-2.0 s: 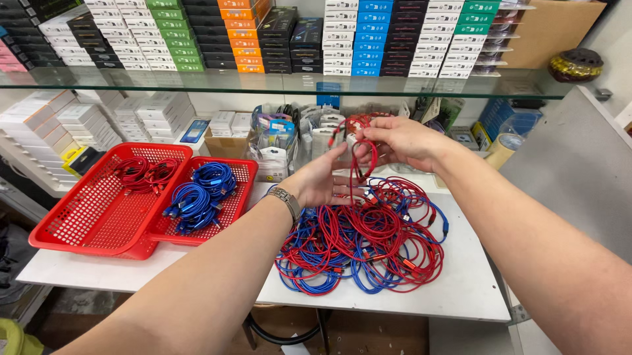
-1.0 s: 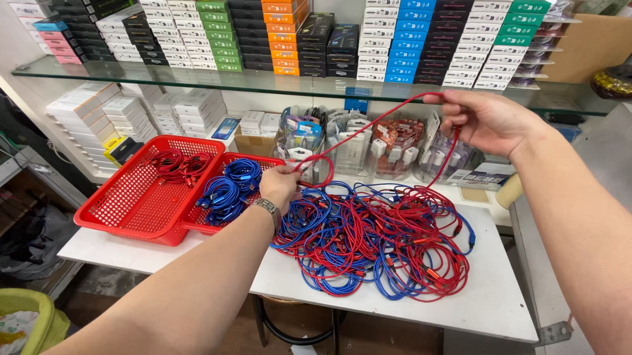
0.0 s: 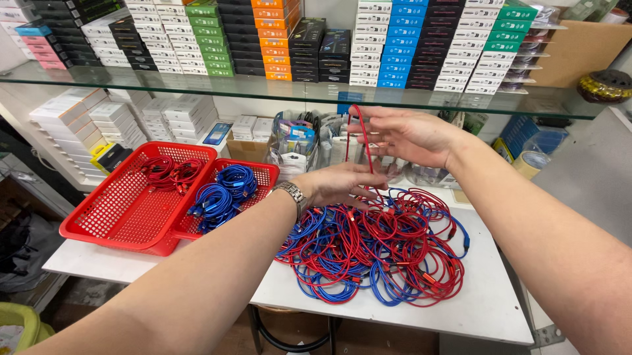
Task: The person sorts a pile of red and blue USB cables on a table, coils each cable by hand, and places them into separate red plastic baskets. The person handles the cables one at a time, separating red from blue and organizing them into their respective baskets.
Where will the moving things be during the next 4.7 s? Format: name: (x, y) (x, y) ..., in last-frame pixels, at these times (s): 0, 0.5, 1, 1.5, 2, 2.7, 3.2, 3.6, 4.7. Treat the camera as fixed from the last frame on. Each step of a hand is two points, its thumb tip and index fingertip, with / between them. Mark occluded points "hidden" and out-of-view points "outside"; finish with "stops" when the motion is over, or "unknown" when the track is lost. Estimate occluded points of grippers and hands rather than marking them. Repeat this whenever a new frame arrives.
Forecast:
red USB cable: (366, 143) (320, 120) (379, 86) (356, 118) (389, 151) (458, 210) (444, 169) (423, 149) (402, 159)
left hand: (377, 175)/(382, 182) (277, 89)/(292, 92) (371, 179)/(373, 184) (361, 121)/(374, 133) (385, 138)/(396, 144) (375, 175)/(372, 180) (380, 155)/(375, 167) (393, 171)/(387, 182) (337, 116)/(356, 136)
right hand: (371, 119)/(353, 113) (382, 197)/(381, 210) (384, 117)/(369, 126) (408, 188)/(408, 207) (432, 195)/(431, 184) (495, 198)/(495, 187) (491, 182)/(482, 190) (428, 150)/(417, 160) (454, 151)/(446, 157)

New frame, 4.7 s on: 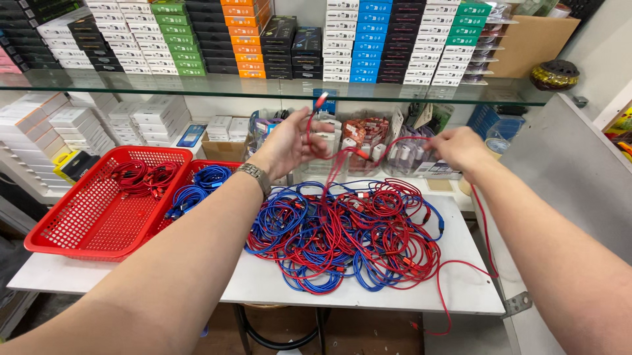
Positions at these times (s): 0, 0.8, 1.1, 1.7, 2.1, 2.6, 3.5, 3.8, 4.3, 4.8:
red USB cable: (380, 153) (406, 165) (415, 162) (408, 116) (334, 164) (336, 158) (336, 157) (372, 156) (343, 147) (380, 145)
left hand: (315, 113)/(335, 132) (359, 133)/(359, 143) (358, 124)/(359, 133) (348, 103)/(361, 110) (339, 110)/(349, 111) (348, 102)/(360, 109) (345, 127)/(350, 136) (372, 140)/(383, 161) (351, 113)/(366, 121) (378, 116)/(395, 132)
right hand: (429, 143)/(422, 149) (432, 163)/(425, 174) (439, 193)/(437, 179) (430, 134)/(426, 140) (349, 188)/(344, 205) (351, 179)/(335, 189) (365, 164)/(352, 179) (409, 122)/(401, 130) (360, 184)/(342, 197) (415, 155)/(410, 161)

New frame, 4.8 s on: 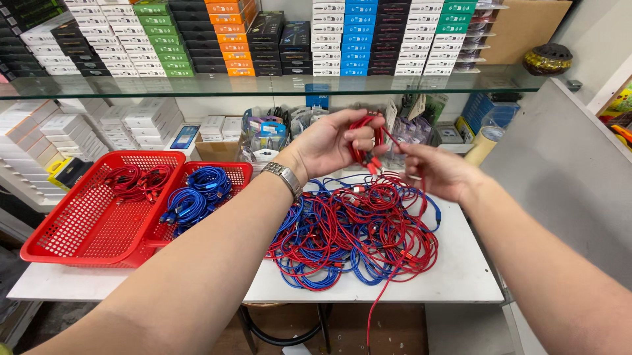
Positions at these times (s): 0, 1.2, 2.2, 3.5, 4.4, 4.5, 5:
red USB cable: (367, 138) (334, 140) (324, 146) (353, 157) (241, 163) (212, 168) (115, 197)
left hand: (363, 110)/(381, 125) (342, 117)/(347, 124) (330, 127)/(338, 140) (358, 153)/(359, 146) (222, 160)/(224, 160) (189, 167)/(192, 168) (87, 194)/(96, 194)
right hand: (404, 147)/(399, 152) (342, 197)/(329, 207) (337, 162)/(331, 164) (363, 151)/(365, 147) (252, 158)/(255, 149) (224, 164)/(228, 155) (125, 192)/(132, 188)

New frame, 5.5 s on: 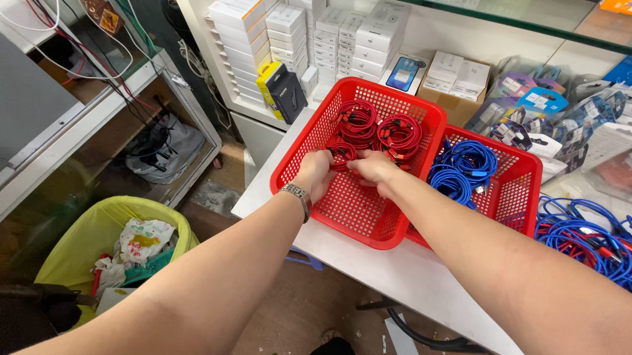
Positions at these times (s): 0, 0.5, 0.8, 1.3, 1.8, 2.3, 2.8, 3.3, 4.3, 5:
left hand: (331, 159)/(333, 153) (355, 135)/(352, 130) (469, 129)/(472, 127) outside outside outside outside outside outside outside
right hand: (349, 165)/(349, 160) (379, 137)/(368, 139) (505, 146)/(484, 146) outside outside outside outside outside outside outside

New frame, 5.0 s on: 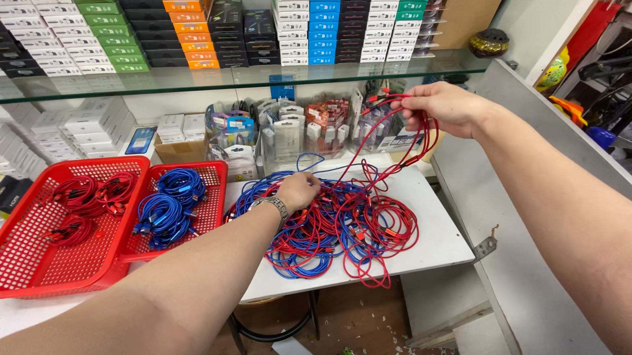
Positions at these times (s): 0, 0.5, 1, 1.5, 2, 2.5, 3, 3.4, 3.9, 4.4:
red USB cable: (405, 138) (404, 118) (381, 158) (367, 150) (374, 123) (336, 115) (307, 111) (318, 113) (315, 124) (282, 127)
left hand: (319, 189)/(317, 183) (371, 183)/(363, 174) (328, 149)/(332, 161) (306, 146)/(311, 156) (353, 150)/(343, 125) (285, 108)/(288, 124) (257, 140)/(256, 154) (249, 128)/(256, 139) (309, 115)/(323, 128) (212, 108)/(230, 108)
right hand: (404, 102)/(396, 109) (425, 49)/(412, 50) (409, 158)/(411, 166) (377, 132)/(362, 141) (382, 113)/(365, 125) (370, 154)/(372, 157) (332, 149)/(335, 157) (344, 130)/(350, 139) (334, 88)/(319, 98) (352, 143)/(351, 156)

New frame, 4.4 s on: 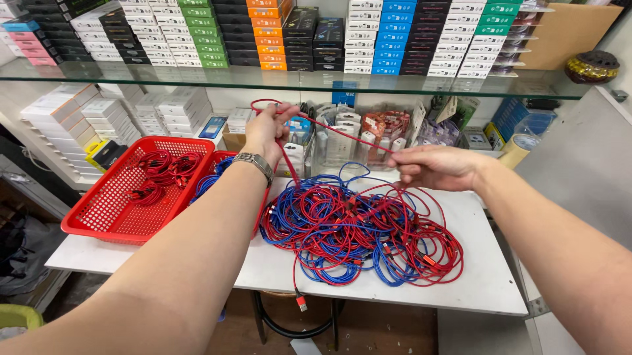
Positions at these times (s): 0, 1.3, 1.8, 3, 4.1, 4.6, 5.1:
red USB cable: (331, 129) (333, 129) (345, 118) (339, 134) (343, 120) (336, 136) (337, 107)
left hand: (271, 105)/(288, 107) (278, 102)/(292, 113) (319, 123)/(326, 140) (335, 126)/(341, 147) (333, 90)/(356, 99) (331, 133)/(335, 152) (332, 75)/(349, 82)
right hand: (397, 154)/(394, 168) (396, 183)/(389, 187) (387, 115)/(380, 125) (394, 97)/(390, 108) (394, 129)/(388, 133) (375, 120)/(369, 131) (345, 172)/(336, 182)

